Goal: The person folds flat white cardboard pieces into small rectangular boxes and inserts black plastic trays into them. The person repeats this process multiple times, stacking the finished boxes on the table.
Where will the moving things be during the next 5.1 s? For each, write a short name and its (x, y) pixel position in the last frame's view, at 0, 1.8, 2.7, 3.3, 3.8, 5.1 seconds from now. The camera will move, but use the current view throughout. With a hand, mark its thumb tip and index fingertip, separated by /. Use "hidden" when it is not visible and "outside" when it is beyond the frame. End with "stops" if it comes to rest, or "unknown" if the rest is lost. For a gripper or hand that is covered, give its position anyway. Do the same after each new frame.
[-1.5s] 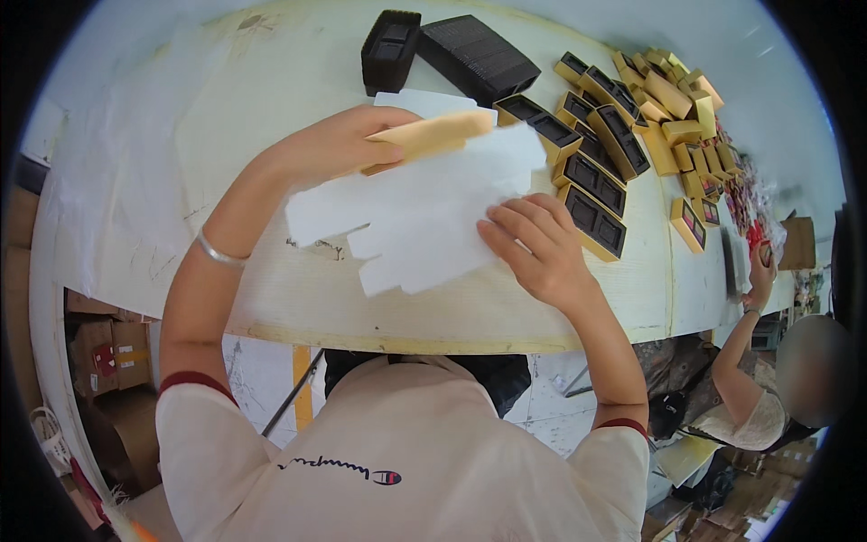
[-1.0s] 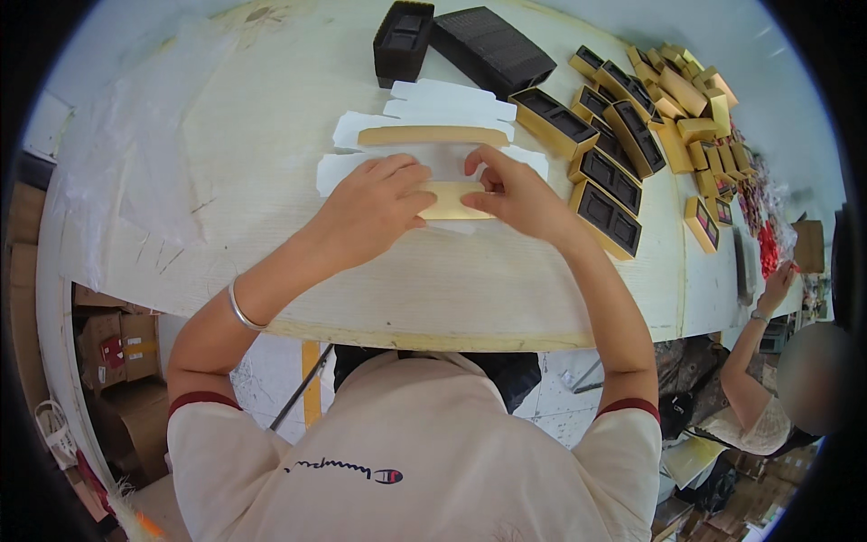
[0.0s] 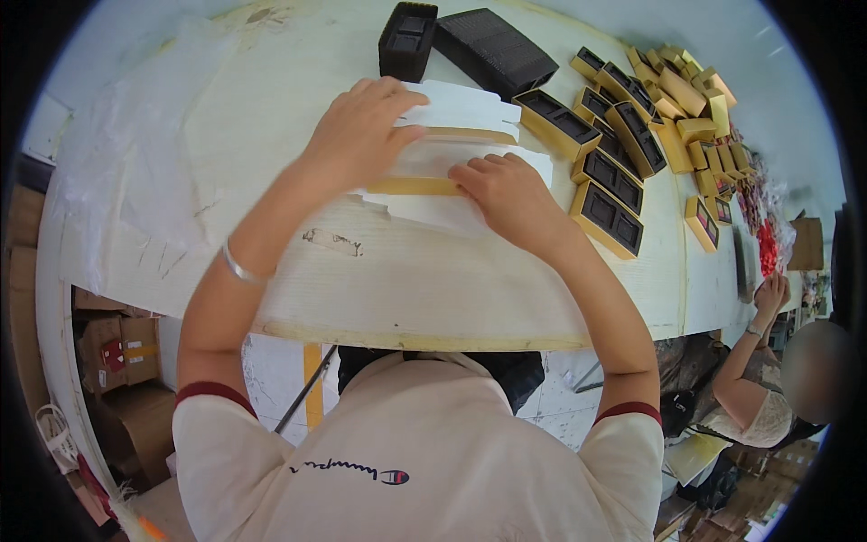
white and gold cardboard box: (433, 163) (447, 170) (445, 167) (431, 185) (428, 167) (423, 158)
left hand: (422, 142)/(422, 119) (444, 211)/(439, 211) (430, 217)/(425, 207) (410, 239)/(414, 211) (433, 227)/(430, 212) (423, 213)/(419, 198)
right hand: (471, 192)/(462, 182) (466, 231)/(463, 192) (470, 207)/(466, 192) (502, 209)/(479, 186) (449, 225)/(454, 212) (440, 213)/(436, 201)

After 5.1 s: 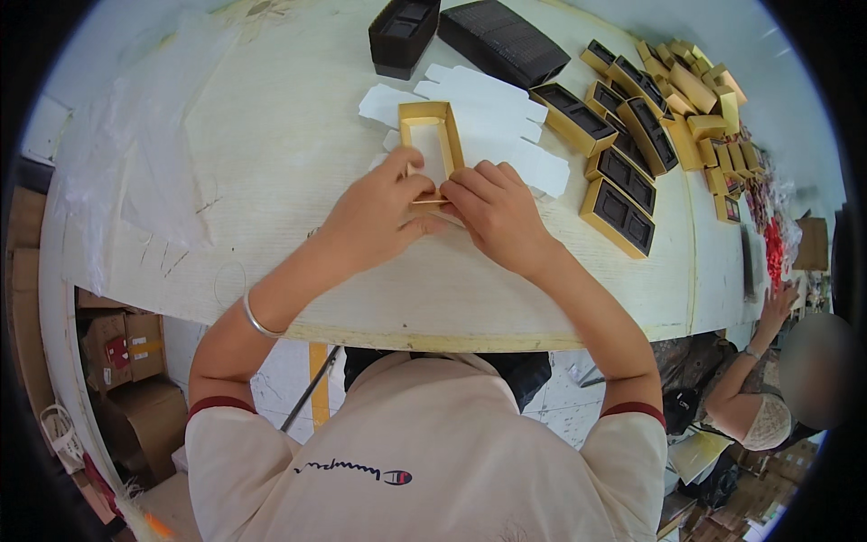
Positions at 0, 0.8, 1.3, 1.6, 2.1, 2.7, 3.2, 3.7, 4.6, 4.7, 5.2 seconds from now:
white and gold cardboard box: (431, 153) (422, 149) (449, 171) (439, 178) (469, 206) (470, 207) (439, 209) (469, 217) (577, 261) (595, 260) (638, 179)
black plastic tray: (404, 20) (400, 16) outside (511, 168) (488, 181) (479, 185) (461, 193) (473, 187) (588, 246) (604, 251) (646, 173)
white and gold cardboard box: (467, 135) (467, 135) (467, 135) (467, 135) (467, 135) (467, 135) (467, 135) (467, 135) (468, 144) (466, 144) (455, 158)
left hand: (432, 210)/(427, 194) (413, 210)/(395, 160) (408, 213)/(419, 133) (418, 219)/(431, 136) (439, 206)/(454, 146) (429, 205)/(451, 145) (452, 217)/(462, 151) (460, 216)/(470, 155) (408, 231)/(432, 154) (412, 234)/(436, 158) (416, 234)/(420, 188)
right hand: (449, 210)/(445, 198) (411, 48)/(413, 42) outside (592, 167)/(568, 179) (573, 180)/(561, 152) (524, 227)/(500, 167) (503, 232)/(486, 187) (490, 232)/(482, 196) (600, 295)/(602, 266) (613, 296)/(617, 270) (567, 219)/(574, 187)

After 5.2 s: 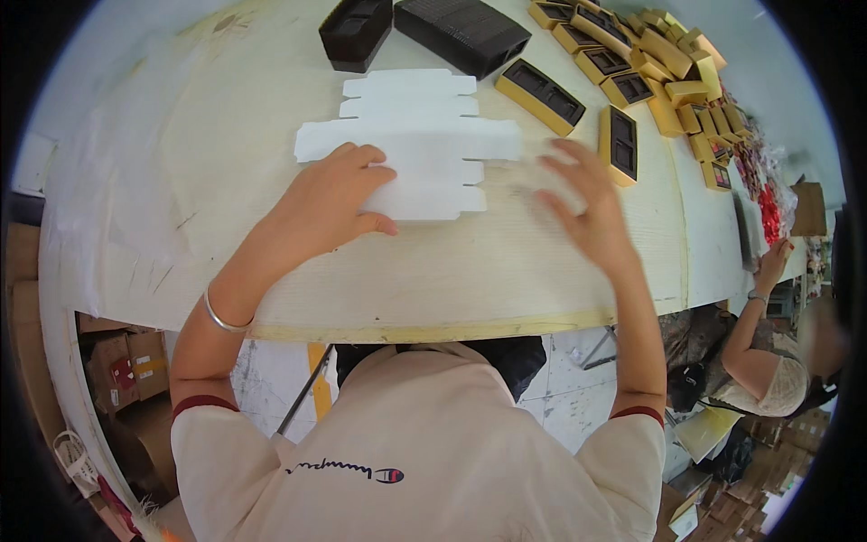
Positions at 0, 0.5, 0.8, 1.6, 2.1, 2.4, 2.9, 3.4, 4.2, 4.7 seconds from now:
white and gold cardboard box: (408, 144) (407, 137) (404, 137) (388, 76) (397, 172) (402, 157) (399, 152) (390, 157) (402, 174) (399, 171)
left hand: (385, 225)/(385, 180) (393, 166)/(384, 156) (388, 191)/(390, 170) (400, 133)/(385, 108) (407, 144)/(407, 133) (399, 211)/(398, 178) (381, 185)/(380, 178) (359, 147)/(365, 128) (393, 234)/(398, 199) (404, 212)/(403, 202)
right hand: (541, 196)/(544, 162) (451, 169)/(451, 155) (453, 188)/(443, 169) (417, 143)/(431, 137) (470, 212)/(462, 201) (432, 177)/(435, 164) (434, 182)/(431, 174) (420, 185)/(408, 172) (425, 219)/(422, 200) (447, 242)/(413, 197)

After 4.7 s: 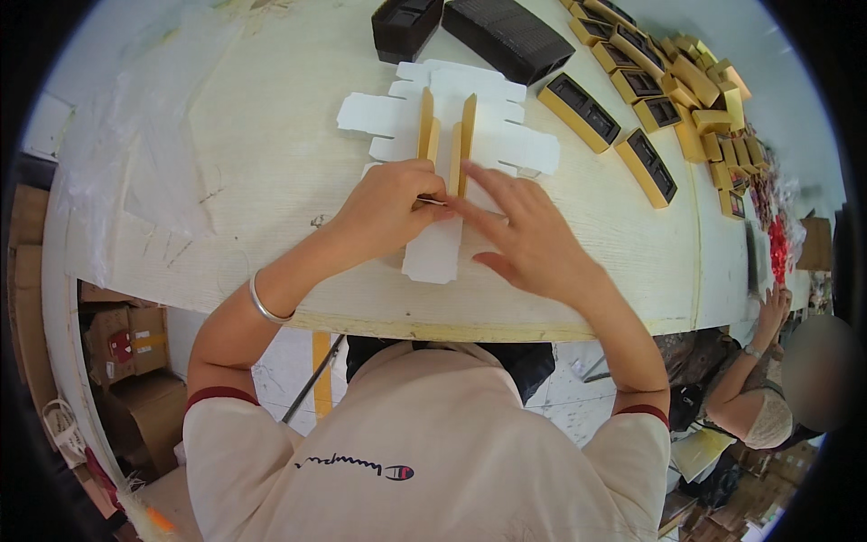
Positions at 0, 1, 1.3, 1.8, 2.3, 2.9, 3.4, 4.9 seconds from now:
white and gold cardboard box: (444, 169) (447, 143) (448, 145) (453, 147) (458, 145) (439, 162) (427, 155) (423, 147)
left hand: (441, 211)/(440, 201) (459, 193)/(455, 159) (445, 201)/(438, 186) (439, 200)/(433, 192) (412, 170)/(426, 140) (419, 220)/(415, 201) (438, 213)/(435, 204) (428, 202)/(424, 179)
right hand: (481, 245)/(456, 197) (461, 203)/(460, 178) (455, 201)/(463, 192) (462, 206)/(462, 194) (501, 197)/(496, 190) (483, 213)/(472, 197) (483, 227)/(467, 195) (454, 205)/(441, 187)

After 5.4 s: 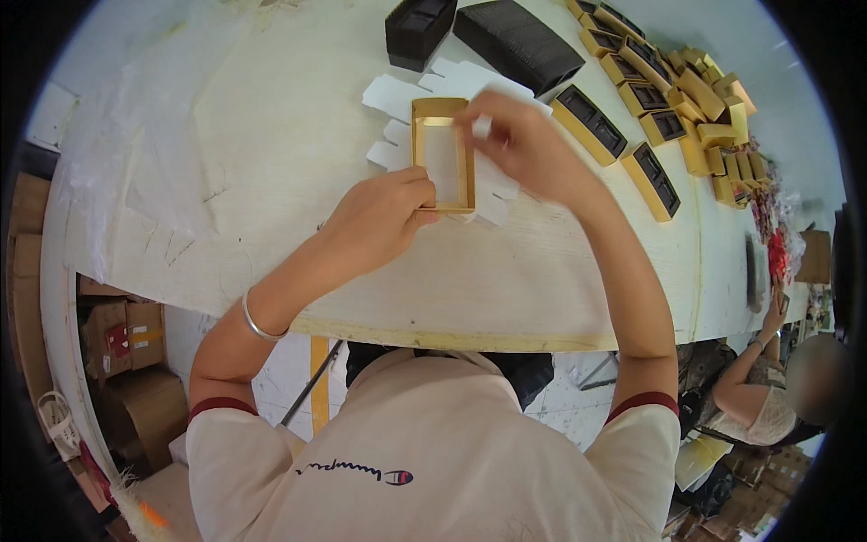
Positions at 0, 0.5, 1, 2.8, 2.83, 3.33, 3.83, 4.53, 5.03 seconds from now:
white and gold cardboard box: (443, 157) (450, 158) (437, 151) (475, 196) (473, 199) (461, 186) (453, 183) (504, 177) (653, 205)
black plastic tray: (420, 18) (420, 18) (420, 18) (472, 172) (470, 176) (471, 170) (462, 169) (510, 169) (661, 203)
white and gold cardboard box: (477, 146) (477, 146) (477, 146) (477, 146) (477, 146) (477, 146) (477, 146) (477, 146) (458, 163)
left hand: (432, 213)/(420, 208) (459, 232)/(428, 205) (419, 194)/(419, 140) (444, 212)/(462, 146) (441, 211)/(462, 145) (466, 216)/(469, 139) (458, 221)/(463, 143) (450, 216)/(461, 115) (432, 262)/(439, 177)
right hand: (468, 138)/(455, 124) (452, 122)/(446, 117) (455, 112)/(464, 107) (520, 201)/(498, 166) (518, 203)/(496, 168) (518, 191)/(494, 168) (512, 197)/(486, 176) (521, 233)/(526, 162) (615, 233)/(626, 198)

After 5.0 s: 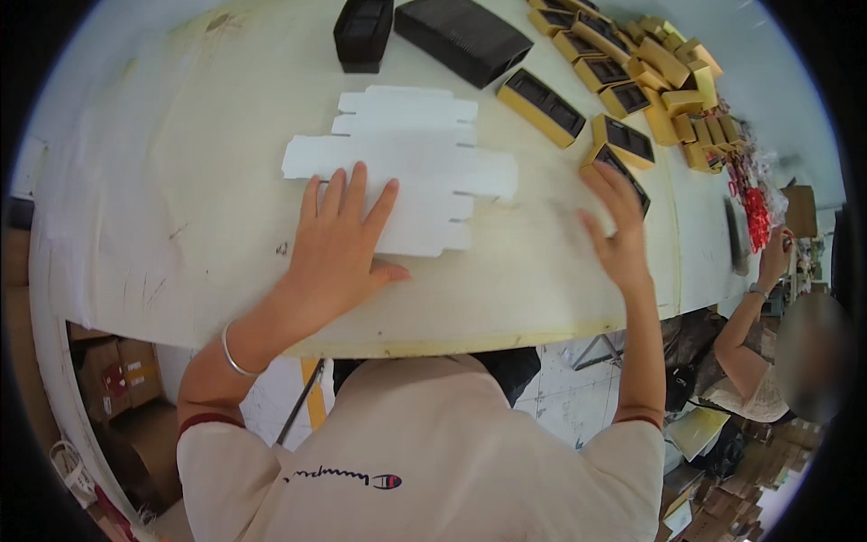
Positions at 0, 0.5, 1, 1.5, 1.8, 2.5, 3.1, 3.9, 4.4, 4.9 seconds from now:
white and gold cardboard box: (401, 168) (397, 177) (400, 174) (401, 157) (399, 91) (400, 206) (394, 169) (388, 167) (415, 193) (416, 209)
left hand: (394, 269)/(388, 183) (380, 260)/(375, 221) (386, 216)/(382, 202) (388, 174)/(378, 172) (392, 185)/(387, 156) (405, 186)/(393, 149) (389, 205)/(394, 178) (347, 151)/(344, 123) (369, 253)/(400, 211) (384, 252)/(385, 241)
right hand: (582, 215)/(589, 179) (461, 245)/(457, 217) (447, 226)/(436, 205) (426, 182)/(432, 179) (439, 169)/(443, 160) (477, 237)/(471, 222) (441, 214)/(426, 194) (432, 199)/(428, 192) (458, 216)/(437, 196) (446, 253)/(446, 237)

